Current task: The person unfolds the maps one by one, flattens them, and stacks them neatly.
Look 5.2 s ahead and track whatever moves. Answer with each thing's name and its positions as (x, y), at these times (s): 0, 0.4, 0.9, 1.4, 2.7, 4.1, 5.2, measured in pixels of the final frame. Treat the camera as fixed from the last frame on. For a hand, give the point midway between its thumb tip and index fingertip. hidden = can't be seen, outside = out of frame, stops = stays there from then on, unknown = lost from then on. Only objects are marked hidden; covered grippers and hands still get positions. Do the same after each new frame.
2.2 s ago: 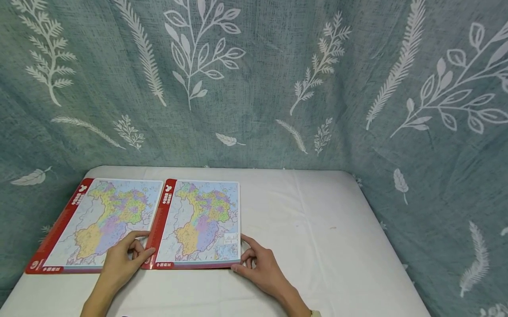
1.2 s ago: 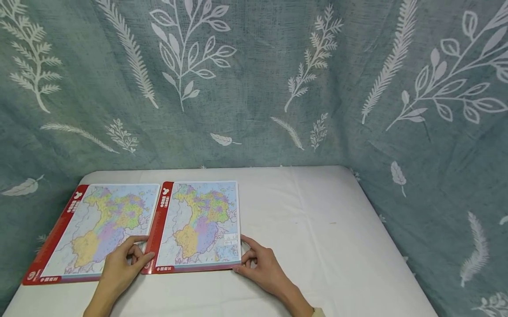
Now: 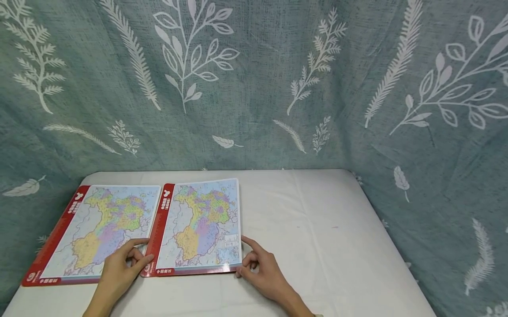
laminated folding map with red border: (196, 226) (198, 225) (201, 224) (204, 223) (214, 218) (229, 216) (245, 213)
right hand: (245, 248) (248, 245) (252, 247) (258, 245) (279, 238) (300, 235) (319, 236)

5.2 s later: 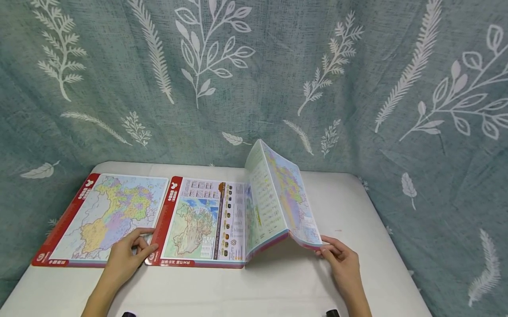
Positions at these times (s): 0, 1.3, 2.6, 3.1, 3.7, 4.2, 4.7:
laminated folding map with red border: (250, 211) (266, 214) (275, 216) (277, 219) stops
right hand: (324, 238) (355, 242) (379, 249) (387, 251) (392, 252) (395, 253) (399, 255)

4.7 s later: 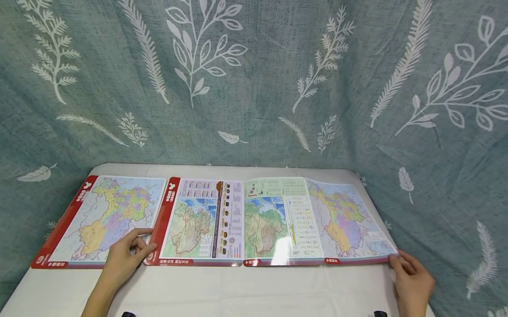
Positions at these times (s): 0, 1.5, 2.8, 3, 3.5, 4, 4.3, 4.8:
left hand: (165, 235) (161, 231) (151, 232) (149, 231) (137, 230) (126, 231) (119, 230) (110, 231)
right hand: (398, 250) (405, 254) (360, 240) (352, 239) (341, 238) (333, 239) (322, 240) (307, 239)

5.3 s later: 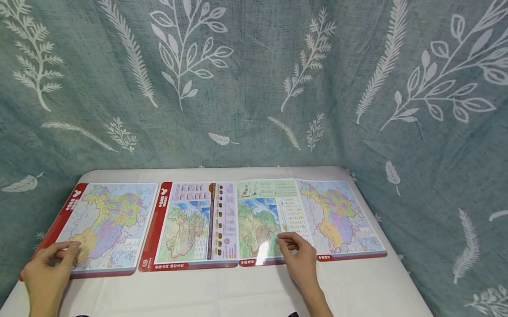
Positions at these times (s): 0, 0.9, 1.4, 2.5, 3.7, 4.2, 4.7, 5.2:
left hand: (86, 240) (81, 243) (81, 242) (73, 244) (51, 252) (53, 250) (48, 250) (44, 249)
right hand: (283, 235) (256, 235) (234, 236) (195, 242) (171, 243) (164, 249) (158, 258) (158, 258)

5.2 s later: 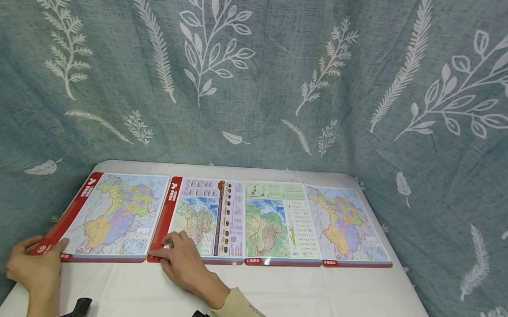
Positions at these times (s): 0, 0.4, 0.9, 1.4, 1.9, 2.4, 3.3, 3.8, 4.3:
laminated folding map with red border: (105, 217) (107, 214) (119, 213) (132, 212) (149, 210) (159, 210) (168, 211) (178, 215) (184, 216)
left hand: (58, 233) (61, 233) (77, 228) (94, 228) (108, 228) (118, 228) (131, 230) (141, 232) (145, 232)
right hand: (166, 250) (167, 250) (169, 238) (181, 236) (193, 236) (202, 232) (213, 236) (223, 239) (227, 244)

